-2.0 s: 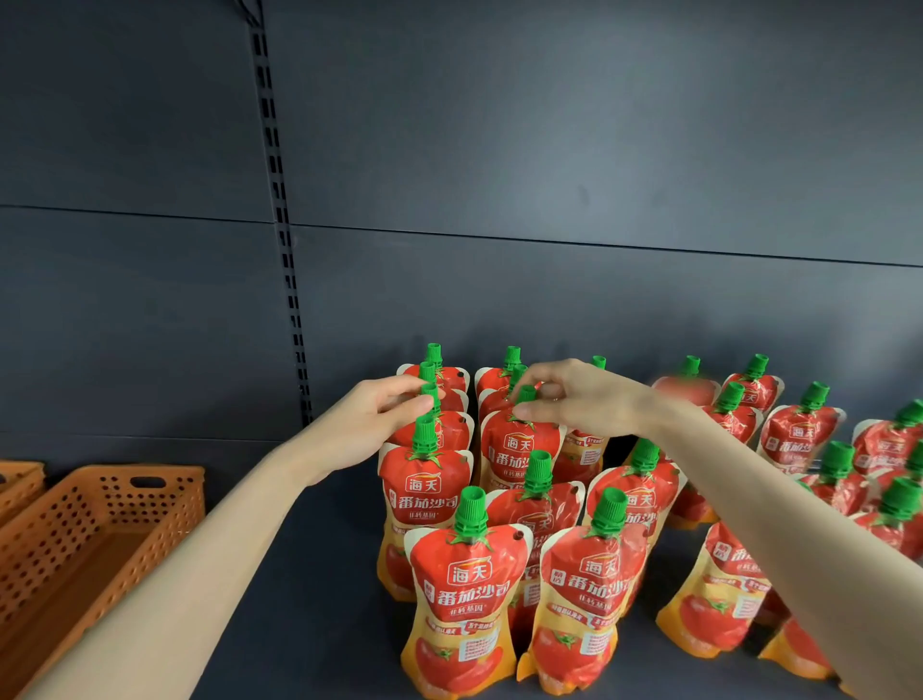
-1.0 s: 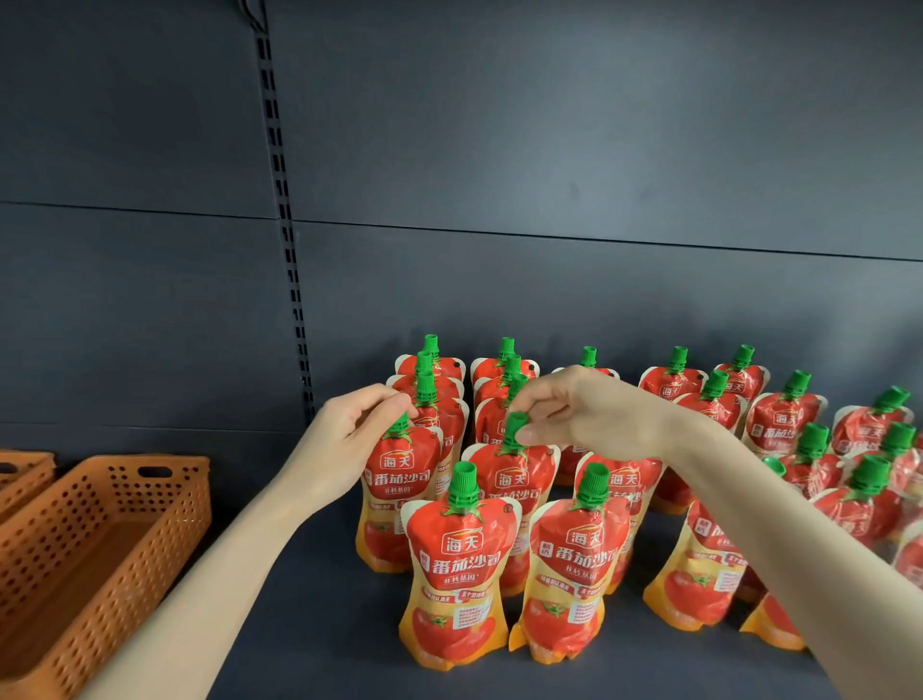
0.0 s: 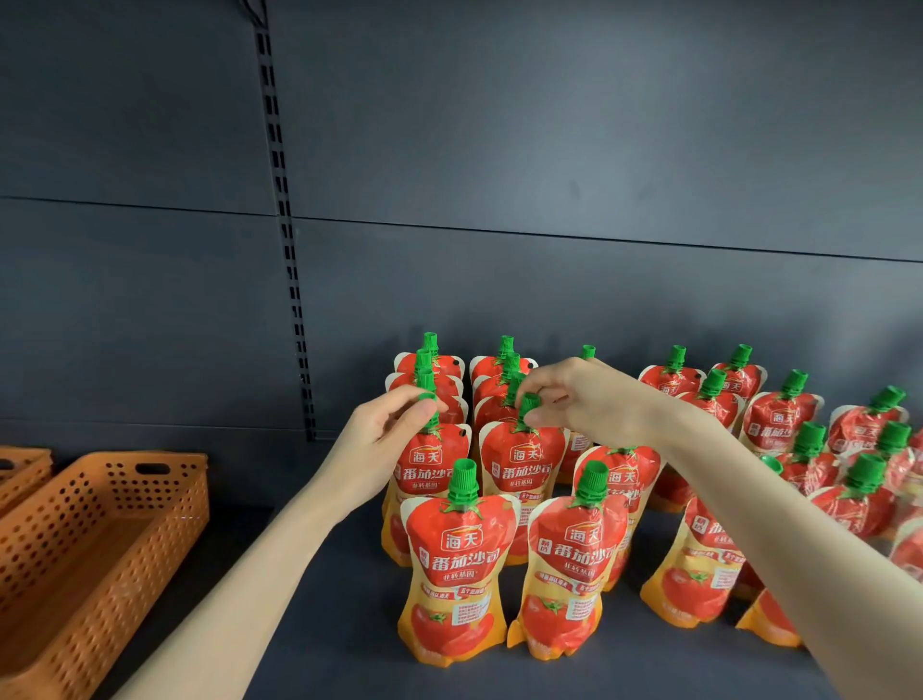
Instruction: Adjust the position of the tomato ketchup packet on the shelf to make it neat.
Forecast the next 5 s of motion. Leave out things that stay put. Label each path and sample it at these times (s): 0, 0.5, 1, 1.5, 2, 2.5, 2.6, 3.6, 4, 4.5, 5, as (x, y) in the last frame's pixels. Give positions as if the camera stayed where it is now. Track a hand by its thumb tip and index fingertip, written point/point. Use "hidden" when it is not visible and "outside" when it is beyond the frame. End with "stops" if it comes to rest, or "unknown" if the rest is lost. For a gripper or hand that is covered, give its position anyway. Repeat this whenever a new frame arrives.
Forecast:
red ketchup pouch with green cap: (425, 478) (422, 478) (435, 450) stops
red ketchup pouch with green cap: (519, 471) (517, 471) (522, 451) stops
red ketchup pouch with green cap: (457, 574) (457, 574) (457, 574) (457, 568) (405, 540) (417, 529) (417, 528) (423, 529) (423, 532) (416, 533) (416, 533)
red ketchup pouch with green cap: (568, 573) (568, 573) (568, 573) (568, 573) (519, 559) (518, 540) (520, 539) (525, 531) (526, 533) (509, 525) (509, 525)
left hand: (432, 398)/(449, 395) (428, 398)/(447, 401) (411, 399)/(422, 384) (497, 592)/(449, 511) (431, 583)/(407, 538) (432, 584)/(403, 541) (427, 585)/(392, 534) (433, 588)/(397, 540) (438, 595)/(390, 542) (469, 610)/(460, 589) (632, 359)/(627, 341)
right hand: (520, 412)/(509, 396) (518, 413)/(505, 392) (542, 389)/(535, 374) (571, 554)/(584, 474) (505, 576)/(521, 520) (507, 607)/(539, 573) (508, 603)/(540, 565) (519, 589)/(548, 544) (517, 590)/(549, 551) (602, 593)/(598, 573) (711, 375)/(702, 367)

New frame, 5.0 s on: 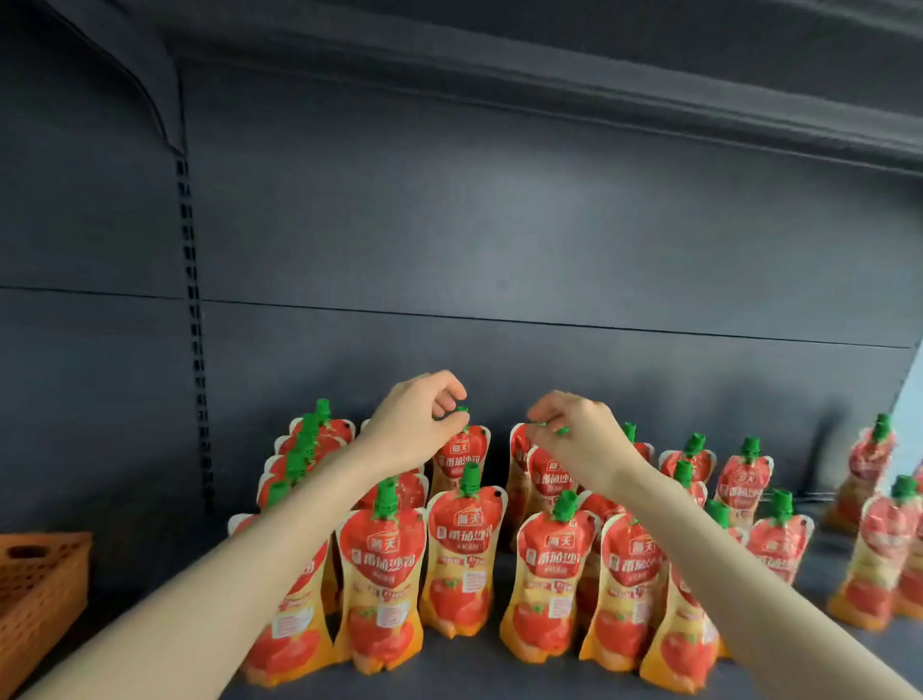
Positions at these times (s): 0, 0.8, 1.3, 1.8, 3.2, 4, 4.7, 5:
red ketchup pouch with green cap: (459, 459) (463, 471) (466, 465) (467, 462) (493, 421) stops
red ketchup pouch with green cap: (524, 455) (528, 454) (521, 454) (521, 452) (515, 431) stops
red ketchup pouch with green cap: (554, 483) (554, 483) (554, 483) (554, 483) (558, 479) (468, 469) (478, 470) (478, 468)
red ketchup pouch with green cap: (629, 459) (629, 459) (629, 459) (629, 459) (627, 468) (539, 476) stops
left hand: (466, 410)/(465, 396) (474, 433)/(475, 424) (478, 427)/(478, 421) (477, 425)/(478, 419) (564, 445)/(561, 441) (484, 441)/(485, 436) (492, 436)/(495, 438) (491, 435)/(494, 436)
right hand: (528, 421)/(527, 415) (530, 423)/(525, 420) (520, 418)/(512, 417) (519, 418)/(512, 418) (611, 434)/(602, 434) (537, 438)/(527, 427) (530, 432)/(521, 431) (531, 431)/(521, 430)

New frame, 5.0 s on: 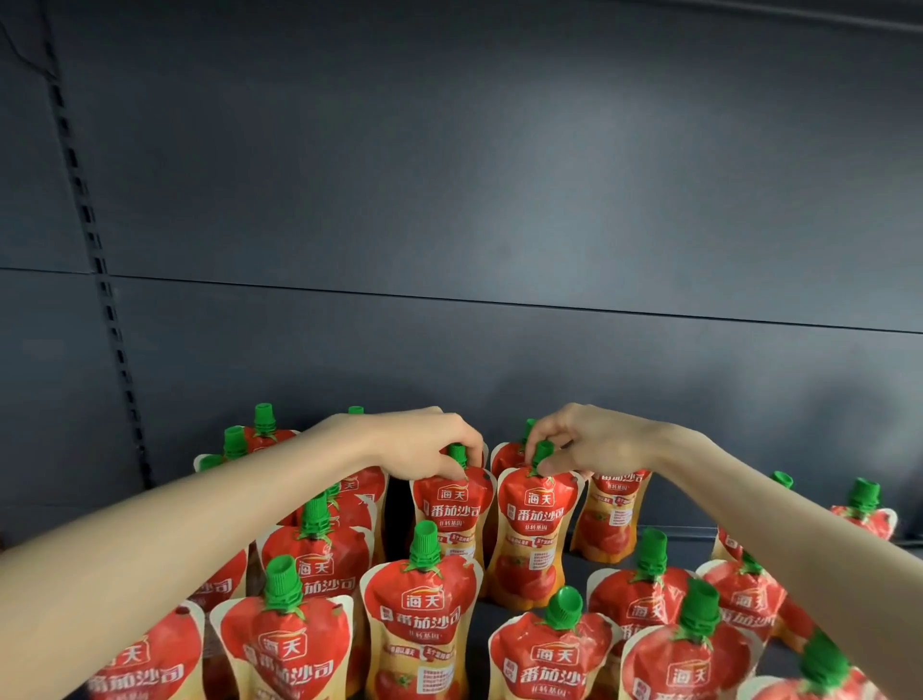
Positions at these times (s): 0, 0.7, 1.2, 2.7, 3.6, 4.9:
red ketchup pouch with green cap: (453, 514) (449, 516) (449, 513) (461, 487) stops
red ketchup pouch with green cap: (532, 531) (528, 529) (529, 528) (527, 482) stops
red ketchup pouch with green cap: (420, 629) (420, 629) (420, 629) (443, 569) stops
red ketchup pouch with green cap: (637, 603) (637, 603) (637, 603) (545, 553) stops
left hand: (474, 468)/(481, 468) (468, 466)/(477, 464) (467, 471)/(476, 466) (471, 507)/(485, 476) (461, 497)/(458, 480) (469, 494)/(463, 457)
right hand: (530, 464)/(518, 460) (527, 463)/(516, 458) (528, 466)/(515, 456) (538, 485)/(520, 484) (542, 495)/(524, 490) (543, 492)/(527, 461)

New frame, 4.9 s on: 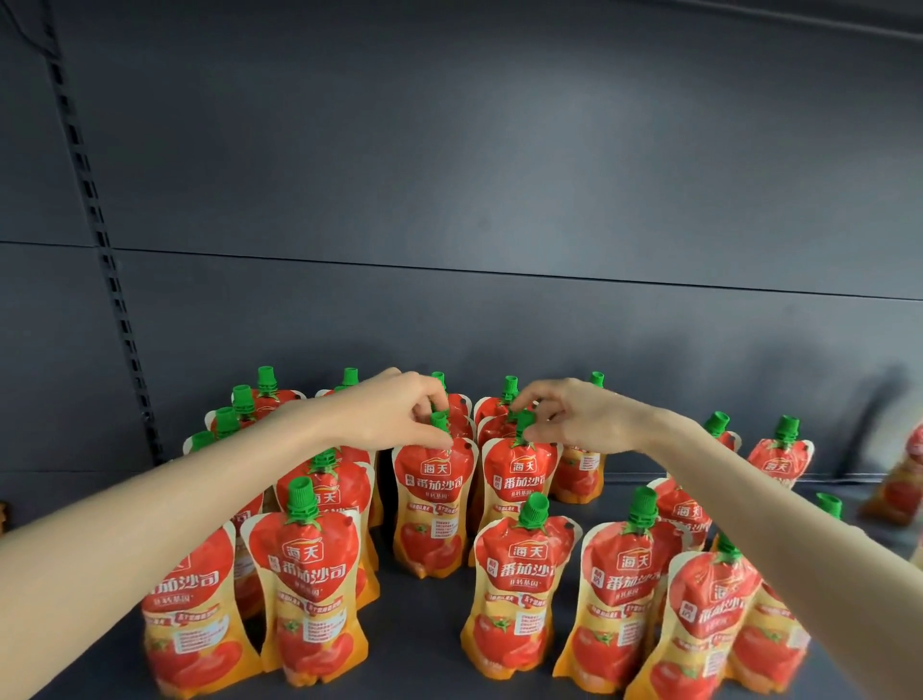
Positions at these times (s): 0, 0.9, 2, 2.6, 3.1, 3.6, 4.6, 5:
red ketchup pouch with green cap: (431, 502) (434, 449) stops
red ketchup pouch with green cap: (516, 483) (520, 450) stops
red ketchup pouch with green cap: (516, 592) (462, 590) (441, 541) (434, 532) (432, 532) (431, 532) (440, 523) (440, 523)
red ketchup pouch with green cap: (620, 602) (586, 587) (531, 541) (524, 530) (527, 531) (528, 534) (534, 511) (534, 511)
left hand: (455, 434)/(450, 406) (509, 522)/(508, 516) (459, 605)/(405, 557) (450, 588)/(392, 551) (445, 584)/(393, 548) (444, 581)/(390, 545) (453, 603)/(412, 561) (600, 697)/(597, 669)
right hand: (519, 431)/(505, 408) (590, 513)/(568, 471) (526, 597)/(555, 547) (511, 589)/(548, 531) (511, 589)/(548, 530) (513, 589)/(548, 530) (531, 601)/(565, 549) outside/(706, 679)

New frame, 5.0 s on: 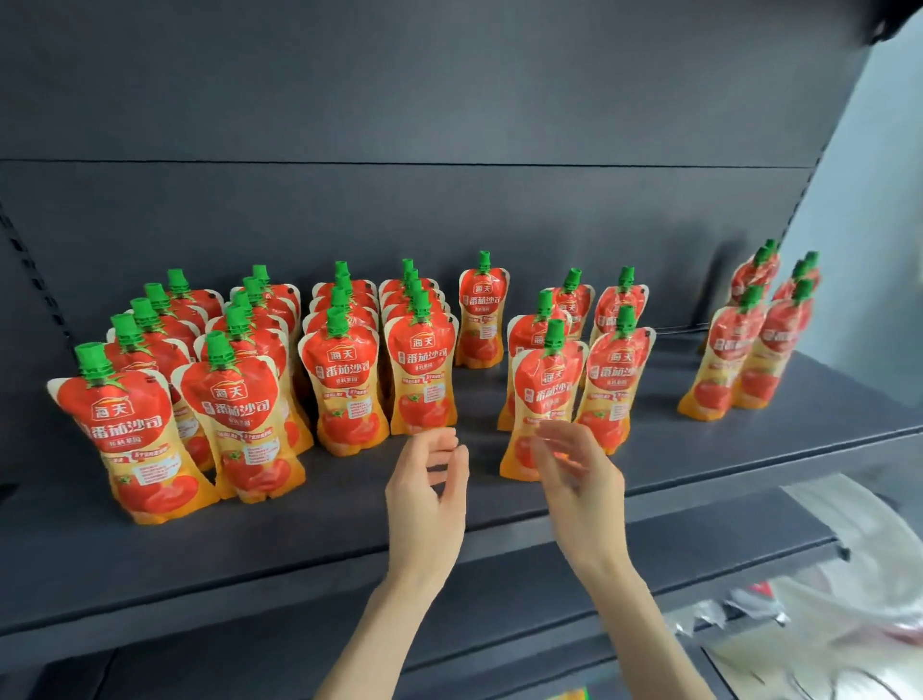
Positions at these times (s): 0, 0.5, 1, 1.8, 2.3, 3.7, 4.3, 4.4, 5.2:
red ketchup pouch with green cap: (544, 406) (555, 406) (555, 420) (354, 426) (350, 419) (349, 413) (349, 412) (350, 412) (340, 405)
red ketchup pouch with green cap: (611, 387) (619, 388) (614, 397) (431, 412) (435, 405) (433, 398) (436, 400) (437, 400) (428, 399)
left hand: (463, 446)/(461, 430) (579, 432)/(550, 425) (577, 447)/(556, 430) (369, 459)/(343, 434) (365, 463)/(318, 440) (360, 459)/(313, 438) (358, 457)/(311, 437) (358, 459)/(311, 437) (371, 437)/(364, 427)
right hand: (535, 440)/(534, 425) (617, 405)/(638, 370) (610, 418)/(613, 413) (422, 434)/(426, 415) (426, 455)/(450, 416) (426, 448)/(450, 415) (429, 448)/(451, 416) (430, 449)/(452, 416) (484, 425)/(491, 408)

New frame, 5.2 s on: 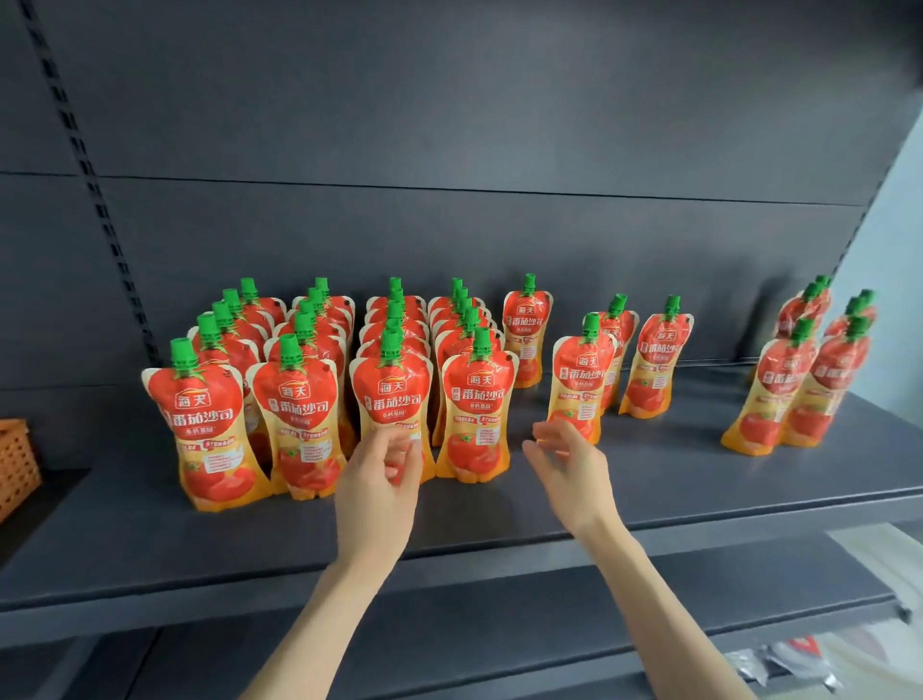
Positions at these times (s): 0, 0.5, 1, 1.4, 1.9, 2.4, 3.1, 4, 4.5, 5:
red ketchup pouch with green cap: (525, 335) (525, 335) (540, 326) (536, 325) (531, 334) (533, 334) (532, 335) (530, 335) (530, 335) (547, 321)
red ketchup pouch with green cap: (613, 341) (613, 341) (608, 356) (584, 334) (580, 331) (582, 330) (585, 329) (586, 326) stops
left hand: (420, 442)/(414, 432) (565, 257)/(559, 256) (550, 285)/(535, 265) (542, 287)/(539, 289) (540, 289)/(536, 293) (542, 292)/(544, 298) (541, 291)/(543, 297) (539, 292)/(543, 298) (540, 291)/(544, 297) (560, 265)/(560, 262)
right hand: (526, 440)/(533, 424) (639, 280)/(622, 271) (610, 312)/(595, 305) (583, 294)/(574, 295) (573, 295)/(565, 296) (576, 296)/(566, 296) (577, 296)/(566, 298) (578, 296)/(567, 297) (578, 294)/(567, 295) (602, 287)/(595, 270)

